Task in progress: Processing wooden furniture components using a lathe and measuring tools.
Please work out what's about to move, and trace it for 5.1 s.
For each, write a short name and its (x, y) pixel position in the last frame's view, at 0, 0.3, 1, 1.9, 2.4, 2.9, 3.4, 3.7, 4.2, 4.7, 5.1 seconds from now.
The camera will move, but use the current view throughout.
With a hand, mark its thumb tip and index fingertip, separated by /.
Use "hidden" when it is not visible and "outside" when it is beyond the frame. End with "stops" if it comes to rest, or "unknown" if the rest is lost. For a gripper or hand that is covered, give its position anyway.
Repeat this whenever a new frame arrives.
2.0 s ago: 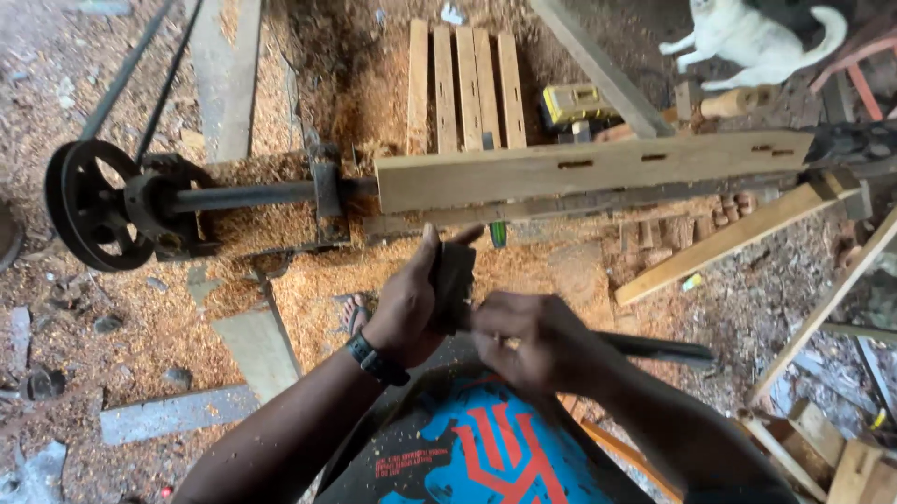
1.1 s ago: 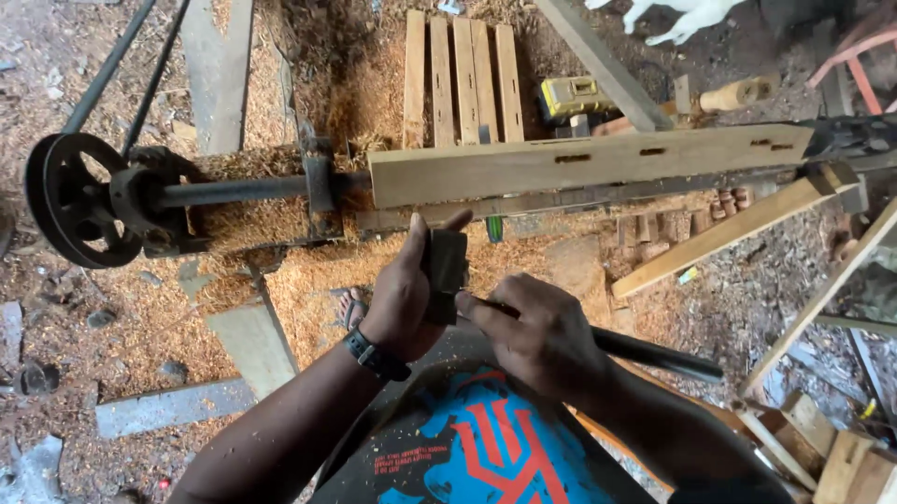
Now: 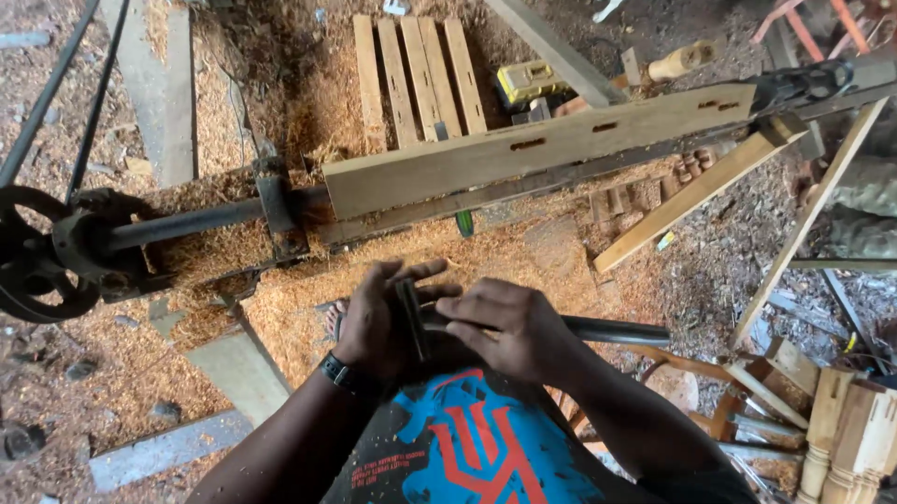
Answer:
dark rectangular sharpening stone: (409, 319) (435, 330) (424, 302) (433, 306) (430, 290) (437, 290) (443, 290) (437, 294) (443, 294) (447, 294) (439, 291)
long metal turning gouge: (563, 328) (560, 294) (562, 341) (565, 345) (565, 342) (572, 325) (583, 317) (578, 347) (574, 338) (572, 321) (576, 336)
left hand: (397, 258)/(441, 266) (414, 283)/(457, 277) (408, 254)/(432, 253) (416, 259)/(448, 273) (424, 231)/(445, 258) (416, 231)/(445, 254) (429, 221)/(455, 246) (420, 234)/(450, 245) (430, 240)/(462, 261) (428, 241)/(464, 279) (419, 239)/(454, 277)
right hand: (457, 324)/(445, 304) (532, 293)/(531, 271) (460, 310)/(459, 312) (462, 326)/(465, 326) (461, 317)/(456, 317) (470, 300)/(461, 294) (474, 279)/(472, 279) (469, 310)/(472, 310) (472, 323)/(474, 333) (469, 325)/(480, 336) (469, 317)/(465, 311)

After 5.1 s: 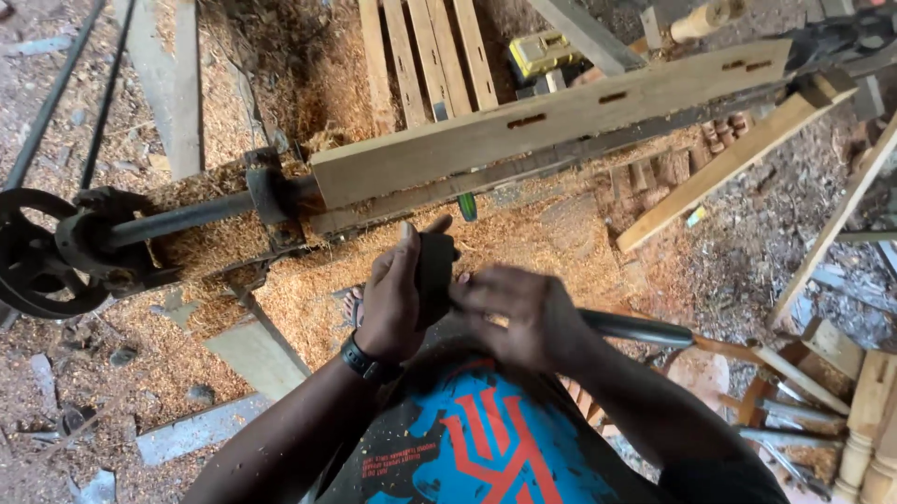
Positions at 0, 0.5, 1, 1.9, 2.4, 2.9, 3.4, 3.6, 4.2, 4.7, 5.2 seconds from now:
dark rectangular sharpening stone: (435, 277) (429, 276) (433, 295) (440, 299) (435, 288) (431, 284) (386, 329) (384, 326) (363, 300) (370, 281) (394, 281)
long metal turning gouge: (580, 321) (577, 324) (557, 294) (572, 291) (577, 281) (569, 278) (501, 335) (494, 329) (487, 309) (466, 319) (486, 298)
left hand: (410, 224)/(450, 262) (401, 223)/(446, 230) (400, 253)/(415, 319) (416, 279)/(462, 295) (409, 279)/(455, 283) (402, 278)/(449, 278) (467, 341)/(420, 318) (457, 342)/(413, 318) (430, 315)/(398, 282) (435, 290)/(419, 271) (346, 231)/(418, 220)
right hand: (467, 303)/(463, 297) (467, 291)/(458, 289) (487, 279)/(459, 257) (475, 307)/(451, 268) (476, 296)/(452, 263) (476, 283)/(454, 251) (460, 337)/(457, 303) (465, 331)/(458, 301) (470, 313)/(450, 280) (461, 311)/(448, 322) (459, 291)/(443, 277)

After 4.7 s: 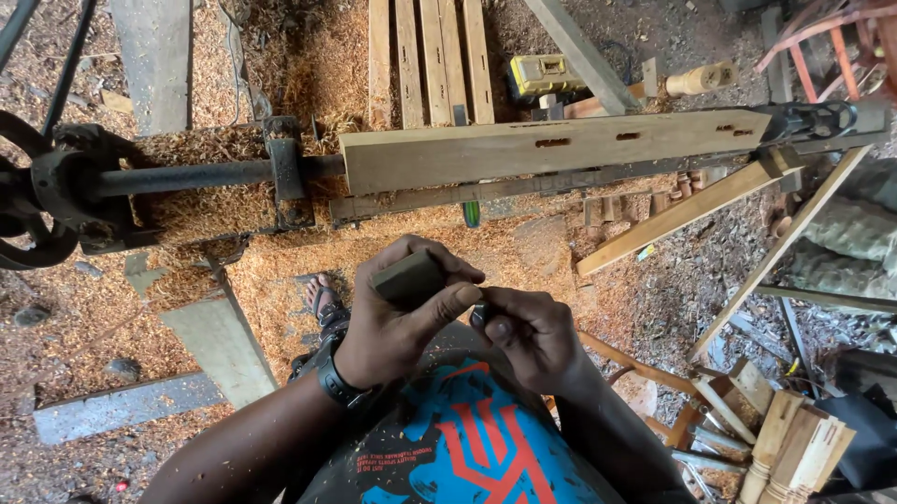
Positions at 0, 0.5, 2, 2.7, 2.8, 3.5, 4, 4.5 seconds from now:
dark rectangular sharpening stone: (408, 277) (423, 280) (457, 280) (461, 283) (460, 282) (453, 281) (445, 268) (449, 275)
long metal turning gouge: (496, 328) (515, 309) (557, 316) (554, 307) (577, 349) (578, 332) (579, 327) (588, 327)
left hand: (478, 295)/(459, 273) (388, 221)/(450, 221) (447, 214)/(493, 226) (452, 222)/(492, 228) (452, 223)/(491, 228) (443, 221)/(480, 226) (421, 209)/(463, 237) (425, 212)/(472, 211)
right hand: (495, 319)/(473, 329) (489, 298)/(472, 282) (472, 329)/(473, 317) (494, 301)/(491, 311) (491, 314)/(488, 320) (491, 315)/(484, 309) (478, 298)/(476, 286) (487, 290)/(484, 279)

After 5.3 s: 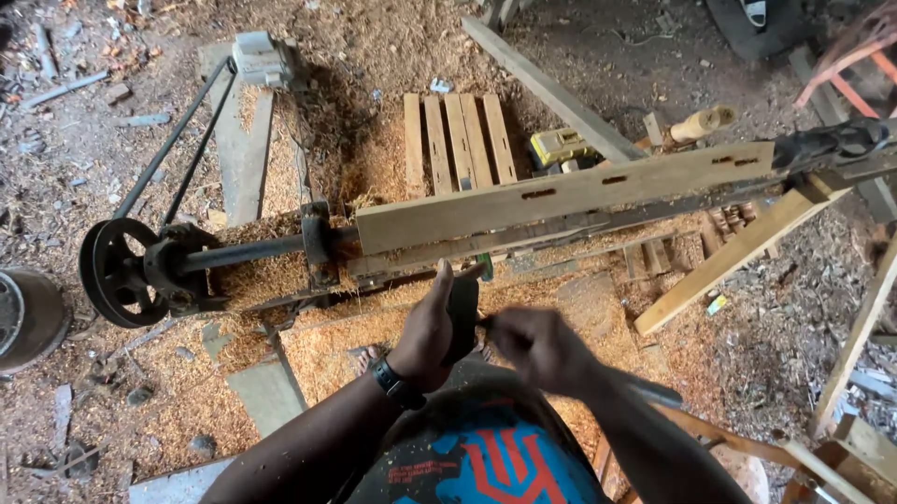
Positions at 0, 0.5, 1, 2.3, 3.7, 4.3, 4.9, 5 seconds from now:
dark rectangular sharpening stone: (461, 316) (457, 314) (444, 311) (448, 314) (554, 319) (623, 290) (649, 240) (666, 227)
long metal turning gouge: (589, 365) (586, 367) (580, 356) (576, 353) (686, 331) (746, 302) (749, 280) (754, 281)
left hand: (442, 264)/(478, 265) (440, 259)/(480, 263) (417, 259)/(461, 263) (430, 258)/(469, 261) (538, 299)/(548, 287) (612, 258)/(629, 290) (650, 208)/(667, 252) (671, 210)/(681, 244)
right hand: (494, 329)/(485, 331) (478, 346)/(482, 345) (481, 326)/(478, 325) (479, 336)/(474, 342) (639, 307)/(621, 286) (667, 293)/(654, 270) (665, 261)/(658, 241) (670, 258)/(665, 239)

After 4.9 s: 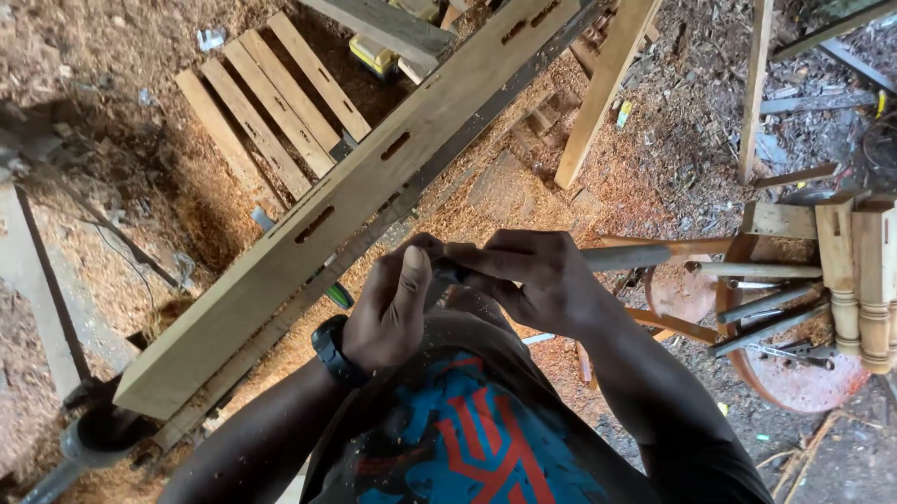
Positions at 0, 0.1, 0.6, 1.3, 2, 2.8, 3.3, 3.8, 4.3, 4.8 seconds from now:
dark rectangular sharpening stone: (435, 277) (441, 261) (493, 265) (519, 269) (496, 222) (472, 258) (472, 273) (478, 286) (461, 273) (451, 259)
long metal turning gouge: (572, 260) (580, 253) (604, 280) (628, 268) (580, 297) (594, 285) (611, 291) (610, 295) (589, 289) (576, 290)
left hand: (410, 249)/(470, 265) (425, 257)/(479, 251) (573, 273)/(549, 249) (592, 262)/(572, 249) (564, 256)/(540, 225) (529, 223)/(502, 216) (518, 226)/(499, 229) (512, 228)/(498, 236) (504, 222)/(480, 223) (502, 228)/(472, 218)
right hand: (474, 276)/(455, 258) (481, 263)/(464, 244) (576, 263)/(573, 240) (595, 261)/(591, 235) (577, 274)/(552, 274) (547, 259)/(543, 246) (534, 261)/(537, 231) (530, 263)/(539, 226) (518, 272)/(524, 240) (523, 276)/(519, 250)

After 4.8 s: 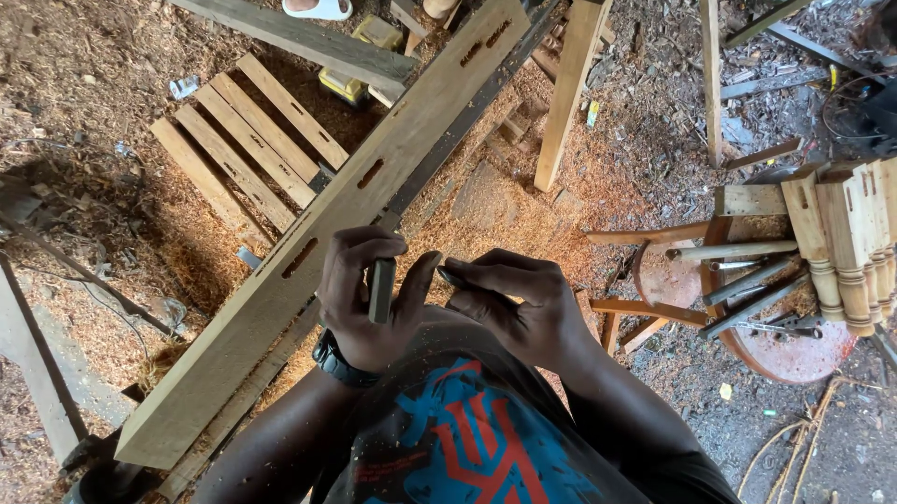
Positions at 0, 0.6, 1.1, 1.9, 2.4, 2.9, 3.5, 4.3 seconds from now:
dark rectangular sharpening stone: (381, 290) (430, 287) (417, 284) (426, 282) (426, 280) (427, 276) (419, 279) (421, 272)
long metal turning gouge: (507, 305) (566, 283) (530, 283) (570, 268) (559, 290) (549, 284) (558, 269) (553, 285)
left hand: (430, 252)/(396, 247) (402, 270)/(439, 295) (386, 243)/(415, 231) (404, 242)/(452, 235) (405, 248)/(441, 231) (403, 239)/(455, 234) (403, 252)/(425, 223) (390, 228)/(448, 221)
right hand: (455, 297)/(447, 273) (458, 271)/(441, 250) (475, 269)/(458, 242) (461, 289)/(450, 287) (465, 317)/(444, 305) (455, 334)/(442, 325) (460, 293)/(460, 297) (455, 288)/(442, 293)

